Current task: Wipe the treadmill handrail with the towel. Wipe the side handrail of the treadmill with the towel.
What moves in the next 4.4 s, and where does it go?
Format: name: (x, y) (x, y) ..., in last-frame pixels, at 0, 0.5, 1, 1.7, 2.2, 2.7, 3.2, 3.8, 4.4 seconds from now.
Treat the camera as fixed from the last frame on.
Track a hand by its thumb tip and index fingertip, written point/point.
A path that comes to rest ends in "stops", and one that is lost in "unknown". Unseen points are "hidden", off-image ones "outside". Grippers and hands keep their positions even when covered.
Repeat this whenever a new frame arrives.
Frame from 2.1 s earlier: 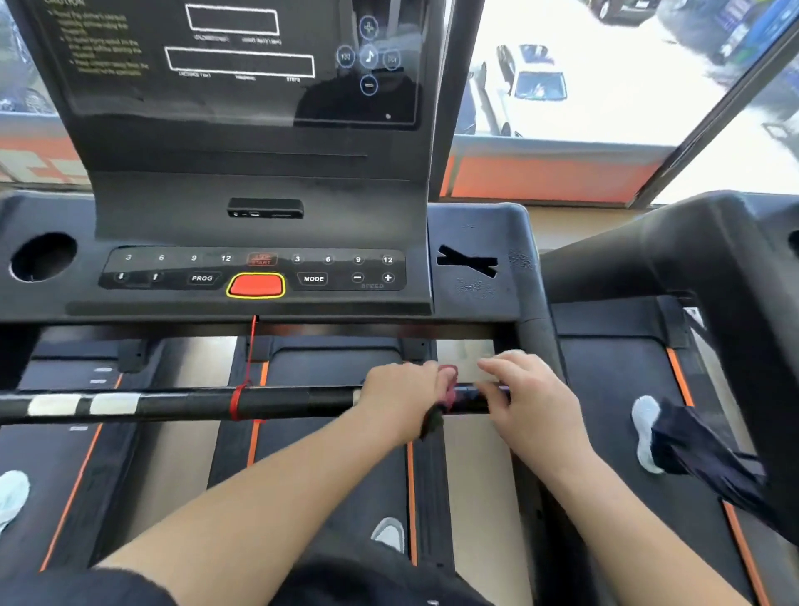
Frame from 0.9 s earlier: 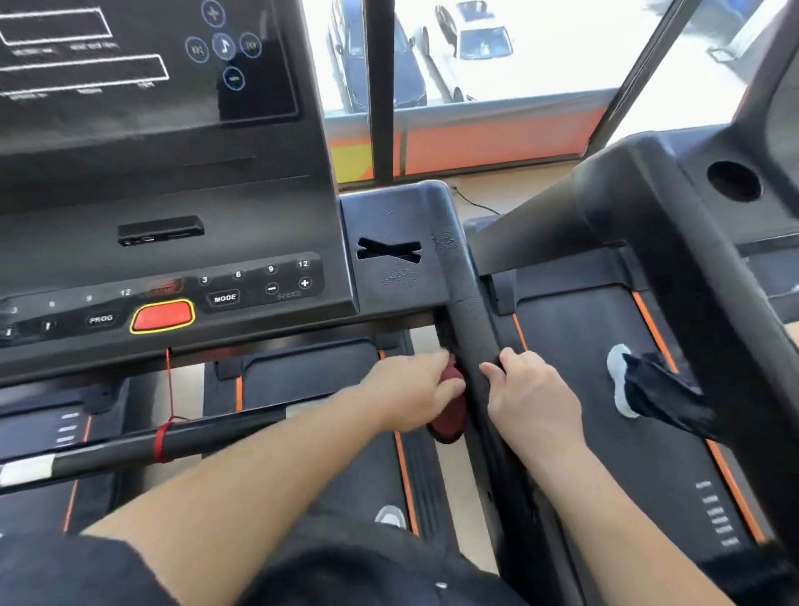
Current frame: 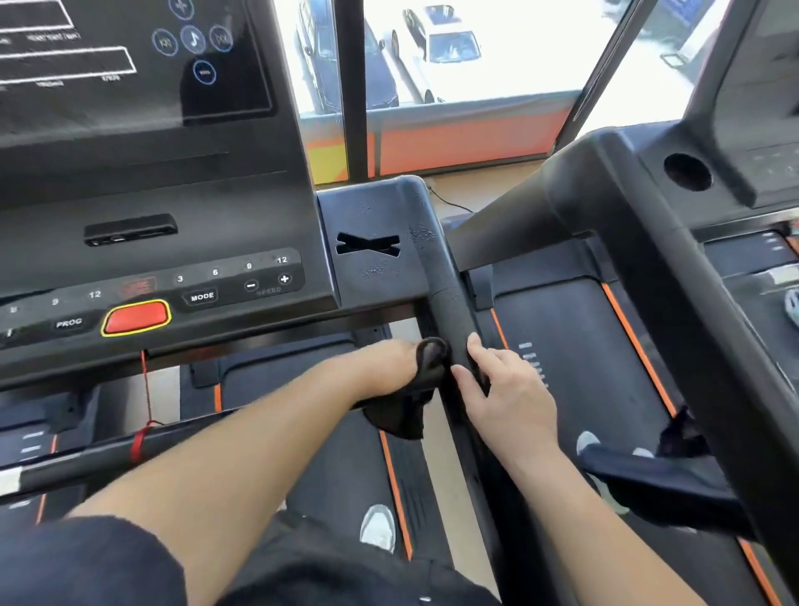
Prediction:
maroon and dark gray towel: (412, 394) (415, 398) (280, 403) (382, 376) (377, 249) (353, 202) (368, 228) (371, 216) (368, 214)
left hand: (427, 356)/(425, 363) (439, 369)/(423, 365) (254, 420)/(248, 391) (373, 336)/(395, 357) (351, 226)/(343, 192) (410, 223)/(404, 186) (410, 230)/(409, 227) (409, 198)/(395, 166) (393, 202)/(374, 169)
right hand: (458, 368)/(469, 338) (459, 365)/(473, 335) (391, 371)/(379, 349) (408, 387)/(379, 336) (404, 194)/(413, 201) (425, 280)/(452, 260) (429, 284)/(446, 261) (424, 281)/(428, 236) (427, 283)/(429, 238)

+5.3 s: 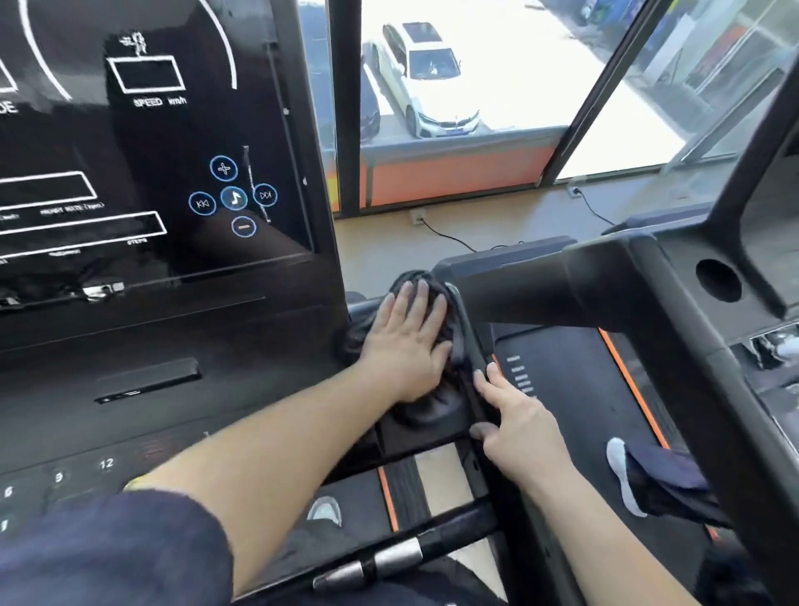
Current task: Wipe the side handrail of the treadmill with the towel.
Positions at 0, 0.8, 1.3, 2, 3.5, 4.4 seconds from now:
maroon and dark gray towel: (409, 344) (425, 381) (428, 341) (487, 424) (523, 537) (518, 521)
left hand: (447, 339)/(437, 292) (452, 418)/(461, 372) (463, 328)/(475, 304) (500, 432)/(501, 414) (566, 543)/(544, 526) (547, 503)/(541, 460)
right hand: (477, 427)/(471, 368) (479, 431)/(478, 368) (527, 436)/(523, 419) (530, 518)/(562, 493) outside outside/(611, 600)

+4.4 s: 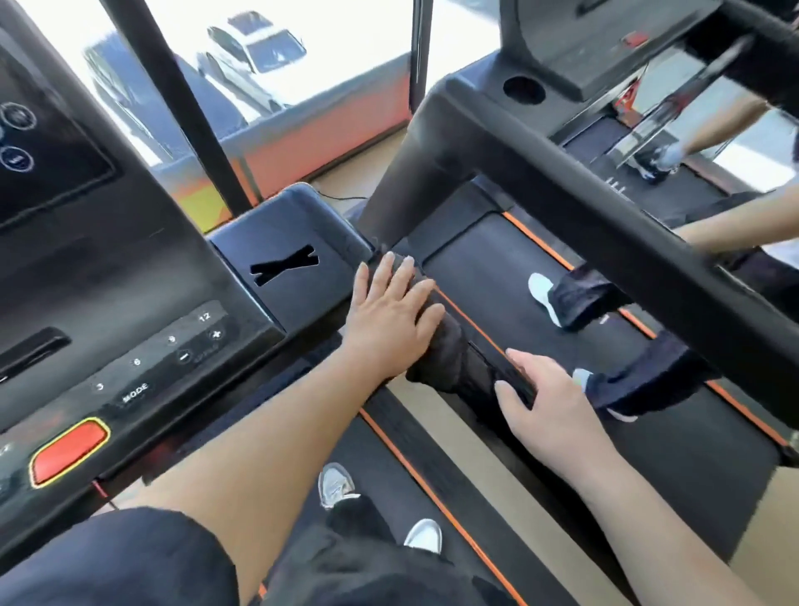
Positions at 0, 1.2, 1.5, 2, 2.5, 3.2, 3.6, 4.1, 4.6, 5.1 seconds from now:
maroon and dark gray towel: (424, 337) (500, 394) (555, 443) (540, 430) (570, 457) (688, 589) (676, 569) (650, 544) (447, 336) (471, 370)
left hand: (435, 306)/(427, 284) (540, 382)/(506, 388) (574, 474)/(583, 444) (562, 419)/(534, 402) (619, 469)/(588, 453) outside (594, 570)/(615, 566) (516, 499)/(529, 485) (417, 428)/(413, 400) (413, 395)/(412, 366)
right hand: (504, 385)/(507, 351) (604, 542)/(629, 501) (599, 538)/(630, 497) (633, 574)/(681, 520) outside/(749, 590) outside (688, 518)/(656, 538) (617, 526)/(639, 493) (434, 341)/(464, 314) (456, 389)/(478, 346)

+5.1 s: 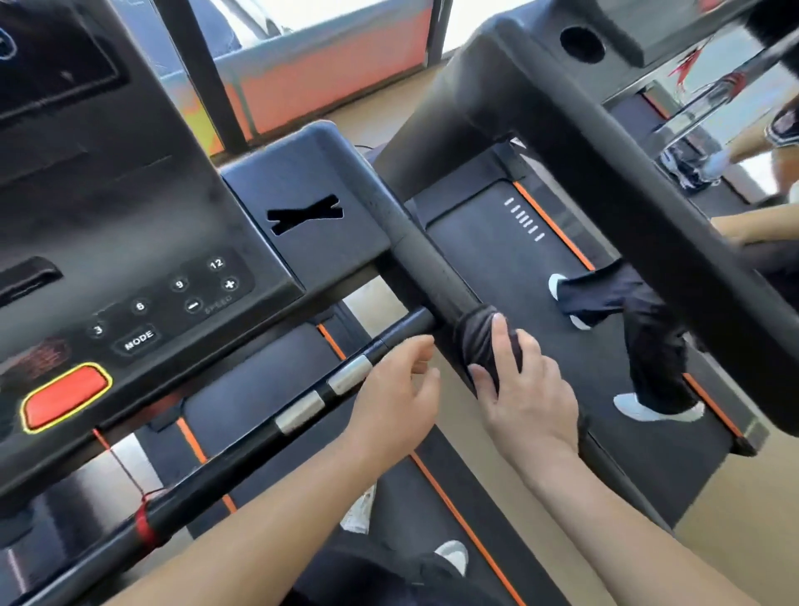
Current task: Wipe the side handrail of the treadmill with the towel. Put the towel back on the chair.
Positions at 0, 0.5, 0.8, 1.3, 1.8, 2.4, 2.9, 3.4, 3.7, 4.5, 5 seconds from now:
maroon and dark gray towel: (493, 346) (471, 324) (480, 340) (484, 347) (507, 358) (673, 579) (647, 553) (493, 352) (577, 466) (624, 523) outside
left hand: (433, 367)/(433, 336) (416, 359)/(430, 336) (414, 371)/(430, 347) (448, 403)/(453, 366) (546, 364)/(466, 351) (722, 581)/(671, 552) outside/(698, 555) (616, 433)/(541, 402) (648, 516)/(632, 485) outside/(694, 597) outside
right hand: (477, 364)/(503, 322) (472, 366)/(483, 322) (472, 364)/(482, 317) (473, 401)/(477, 358) (722, 540)/(707, 511) outside (738, 557)/(728, 531) (664, 464)/(655, 440) (690, 465)/(676, 439) outside outside

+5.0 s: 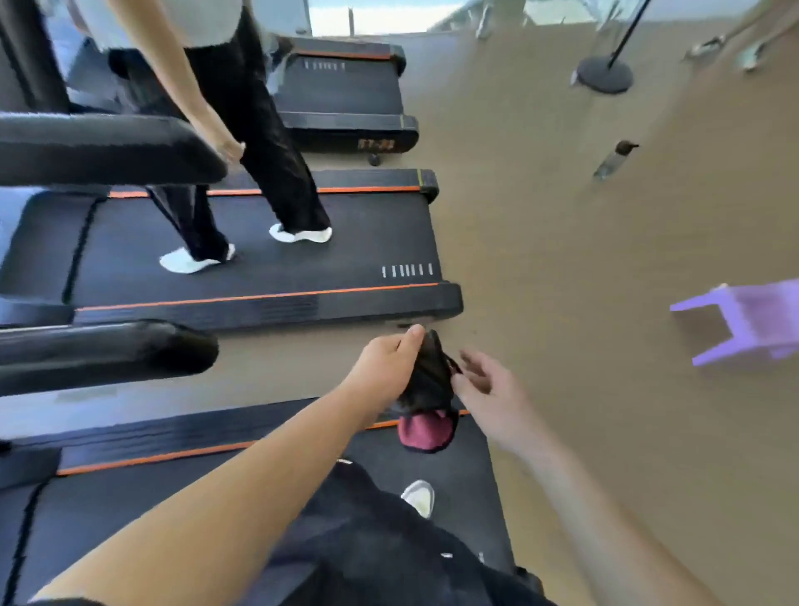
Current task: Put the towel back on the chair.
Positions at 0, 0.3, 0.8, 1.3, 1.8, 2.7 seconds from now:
maroon and dark gray towel: (427, 390) (596, 406) outside outside outside outside
left hand: (418, 326)/(423, 368) (645, 403)/(622, 401) (758, 422)/(791, 428) outside outside outside
right hand: (453, 376)/(450, 353) (624, 393)/(615, 412) outside outside outside outside

